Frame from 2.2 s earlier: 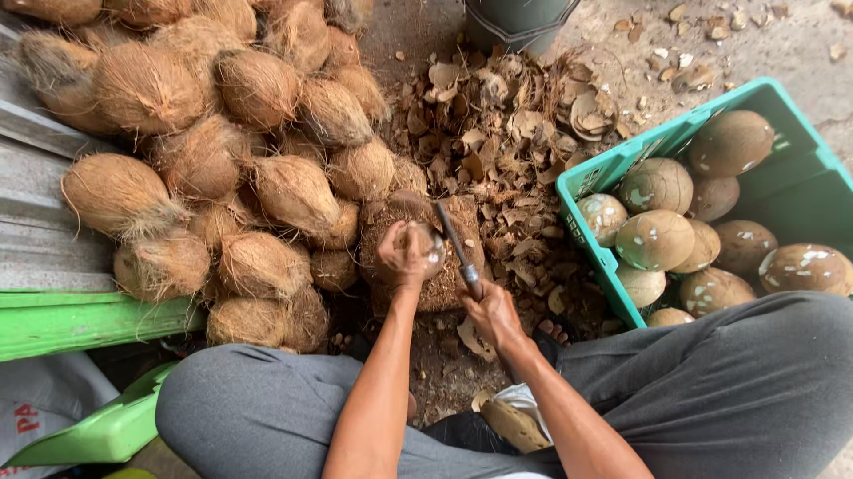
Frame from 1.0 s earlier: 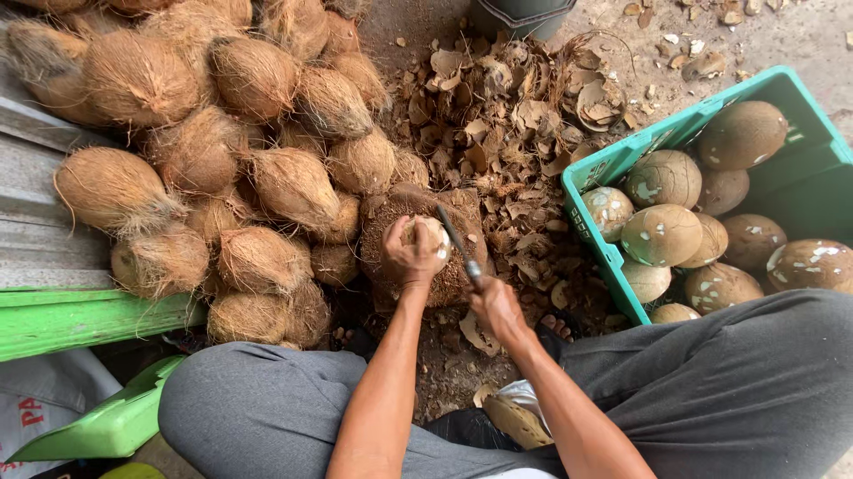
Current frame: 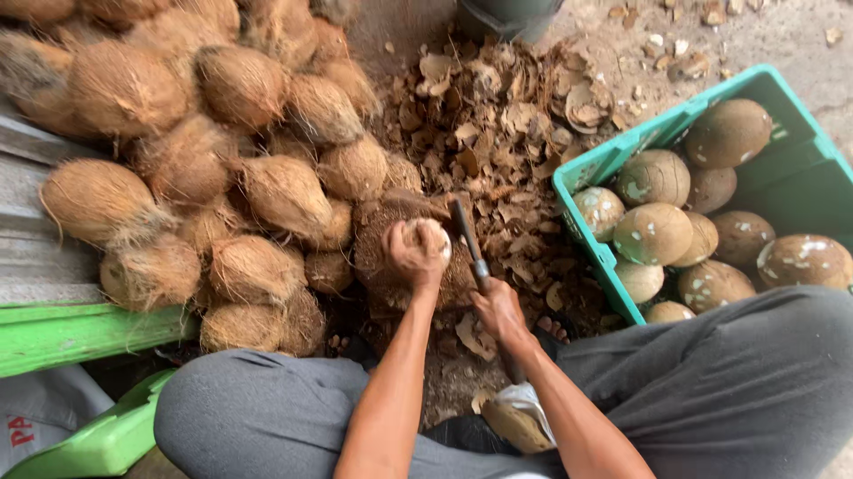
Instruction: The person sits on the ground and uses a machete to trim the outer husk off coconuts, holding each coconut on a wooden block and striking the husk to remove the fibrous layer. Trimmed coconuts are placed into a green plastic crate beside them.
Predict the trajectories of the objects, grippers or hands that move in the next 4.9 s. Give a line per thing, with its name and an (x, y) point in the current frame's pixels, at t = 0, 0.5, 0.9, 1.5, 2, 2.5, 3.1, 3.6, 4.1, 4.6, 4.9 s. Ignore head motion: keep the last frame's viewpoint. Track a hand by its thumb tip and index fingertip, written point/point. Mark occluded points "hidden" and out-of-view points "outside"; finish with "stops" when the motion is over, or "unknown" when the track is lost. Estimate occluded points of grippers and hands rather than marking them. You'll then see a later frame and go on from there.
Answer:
small pale partly shelled coconut: (428, 243) (411, 247) (409, 247) (410, 247) (412, 251) (412, 255) (410, 254) (414, 256) (404, 248) (408, 248) (414, 247)
machete: (475, 253) (469, 247) (456, 253) (464, 250) (455, 249) (458, 259) (469, 245) (450, 264) (469, 242) (449, 257) (452, 256)
left hand: (423, 219)/(407, 224) (391, 225)/(387, 238) (390, 212)/(389, 230) (388, 216)/(393, 232) (395, 227)/(399, 238) (402, 226)/(397, 228) (391, 230)/(396, 237) (398, 230)/(393, 234) (418, 226)/(384, 216) (394, 228)/(384, 227) (406, 236)/(389, 231)
right hand: (468, 290)/(469, 297) (466, 282)/(481, 298) (449, 281)/(459, 301) (452, 281)/(450, 293) (448, 278)/(460, 299) (452, 288)/(464, 305) (453, 283)/(460, 298) (452, 298)/(457, 312) (459, 277)/(474, 293) (450, 290)/(452, 298) (456, 288)/(460, 300)

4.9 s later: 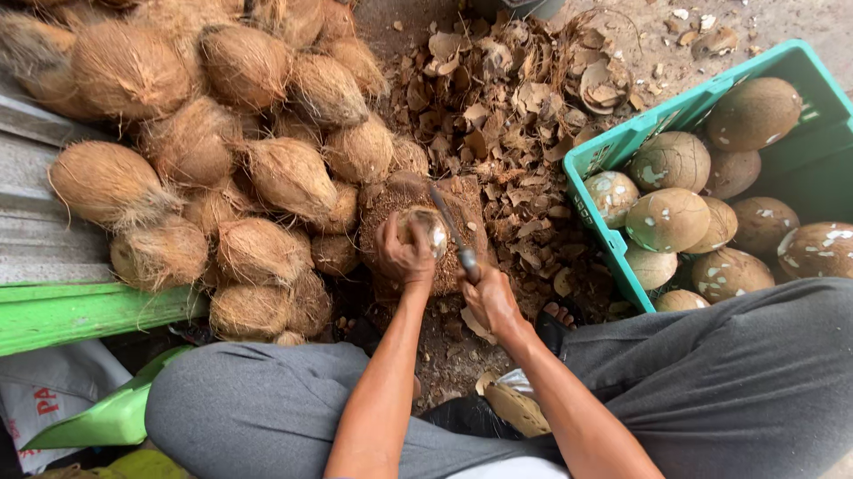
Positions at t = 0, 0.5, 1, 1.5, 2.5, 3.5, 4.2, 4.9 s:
machete: (460, 242) (478, 225) (487, 225) (463, 240) (464, 248) (481, 226) (485, 233) (471, 234)
left hand: (413, 221)/(397, 216) (415, 224)/(404, 213) (411, 223)/(405, 218) (417, 215)/(393, 202) (409, 229)/(397, 218) (411, 208)/(409, 209) (418, 217)/(416, 212) (409, 213)/(406, 216)

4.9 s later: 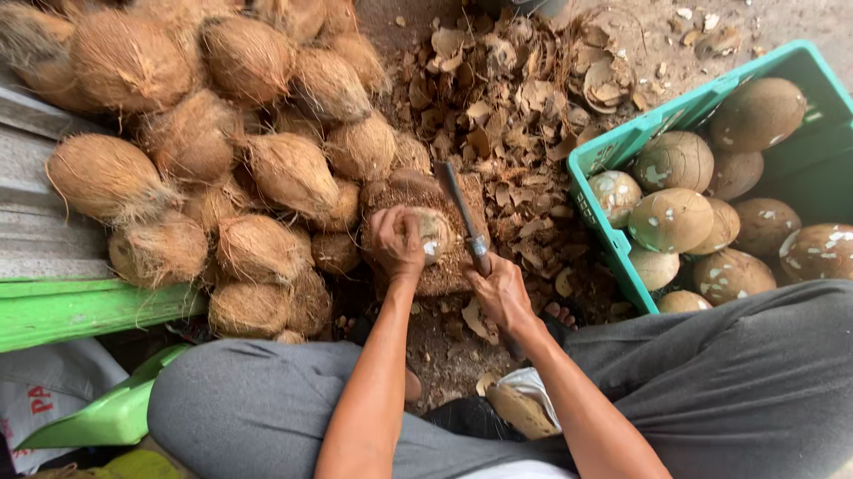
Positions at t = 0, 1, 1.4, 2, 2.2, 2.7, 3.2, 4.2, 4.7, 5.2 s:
machete: (472, 232) (475, 233) (477, 225) (461, 240) (451, 242) (476, 232) (471, 238) (481, 225) (456, 243) (461, 247)
left hand: (409, 209)/(407, 213) (414, 214)/(407, 214) (394, 215)/(394, 211) (394, 203)/(401, 212) (394, 205)/(401, 213) (402, 212)/(408, 218) (390, 210)/(401, 221) (383, 219)/(393, 223) (423, 216)/(397, 206) (405, 214)/(391, 215)
right hand: (469, 270)/(471, 278) (473, 269)/(476, 284) (472, 264)/(487, 280) (457, 272)/(465, 289) (455, 274)/(463, 287) (466, 265)/(471, 279) (460, 274)/(463, 284) (462, 263)/(469, 281) (454, 279)/(467, 291) (462, 281)/(462, 289)

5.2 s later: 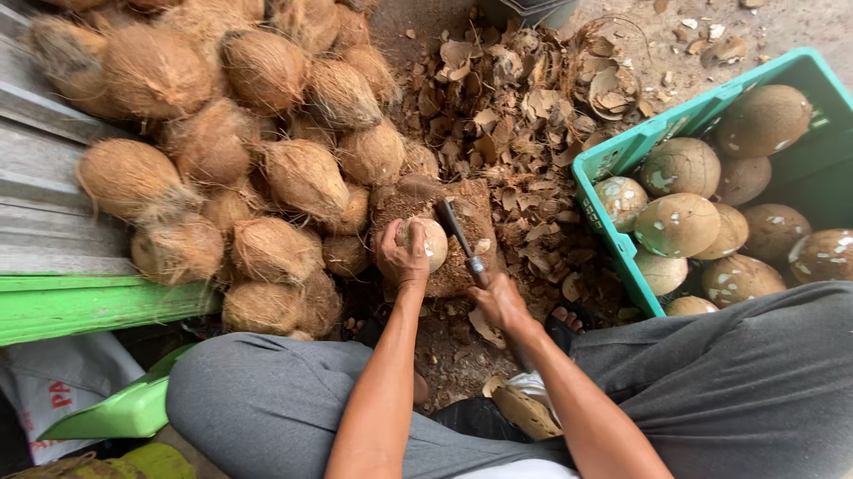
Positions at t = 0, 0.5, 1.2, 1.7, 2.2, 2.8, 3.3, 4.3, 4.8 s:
machete: (468, 253) (478, 237) (474, 240) (459, 254) (464, 248) (488, 221) (496, 226) (476, 241) (491, 233)
left hand: (413, 220)/(399, 221) (404, 226)/(400, 230) (409, 217)/(391, 229) (378, 236)/(390, 241) (399, 220)/(379, 235) (410, 203)/(418, 220) (402, 208)/(414, 218) (407, 211)/(417, 218) (410, 207)/(412, 210)
right hand: (469, 287)/(469, 295) (461, 278)/(466, 288) (479, 271)/(479, 276) (461, 287)/(465, 298) (472, 282)/(475, 288) (482, 261)/(492, 275) (477, 264)/(475, 272) (467, 274)/(480, 291) (472, 263)/(481, 286)

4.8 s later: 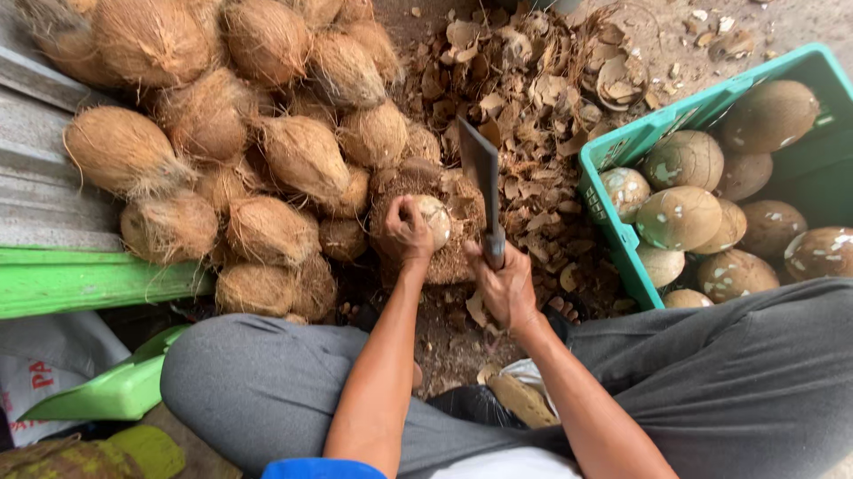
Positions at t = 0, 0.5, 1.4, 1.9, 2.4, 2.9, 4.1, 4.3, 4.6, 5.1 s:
small pale partly shelled coconut: (426, 224) (424, 225) (417, 224) (407, 220) (404, 212) (397, 216) (428, 224) stops
machete: (492, 221) (478, 224) (462, 241) (463, 229) (451, 238) (484, 220) (468, 230) (467, 238) (480, 225) (473, 232)
left hand: (409, 191)/(411, 195) (404, 195)/(409, 207) (428, 198)/(401, 195) (419, 206)/(401, 194) (437, 204)/(382, 197) (398, 198)/(378, 195) (414, 194)/(415, 216) (418, 198)/(416, 214) (414, 192)/(412, 207) (405, 195)/(409, 213)
right hand: (471, 251)/(479, 273) (464, 258)/(474, 277) (455, 274)/(470, 288) (468, 269)/(479, 277) (448, 276)/(458, 286) (503, 256)/(495, 250) (466, 263)/(467, 273) (472, 266)/(474, 278) (477, 267)/(476, 270) (463, 259)/(476, 281)

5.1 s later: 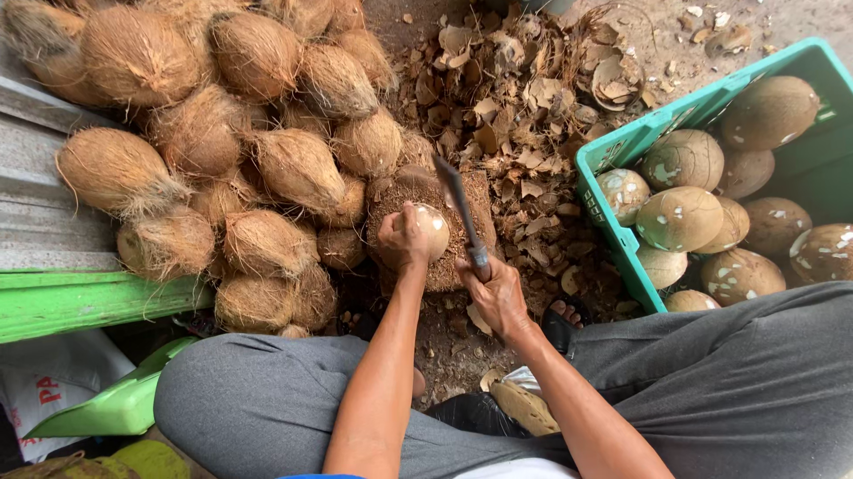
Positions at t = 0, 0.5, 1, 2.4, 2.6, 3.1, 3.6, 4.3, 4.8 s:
machete: (472, 237) (478, 235) (478, 223) (475, 229) (466, 238) (465, 238) (481, 233) (484, 239) (487, 224)
left hand: (403, 201)/(408, 220) (437, 223)/(388, 200) (410, 201)/(411, 210) (413, 198)/(412, 202) (414, 200)/(416, 207) (417, 206)/(421, 212) (417, 205)/(419, 204) stops
right hand: (462, 265)/(477, 286) (469, 269)/(476, 281) (469, 257)/(479, 270) (471, 265)/(473, 275) (471, 271)/(473, 287) (465, 273)/(466, 280) (475, 268)/(483, 273) (479, 273)/(479, 277) (478, 261)/(480, 266)

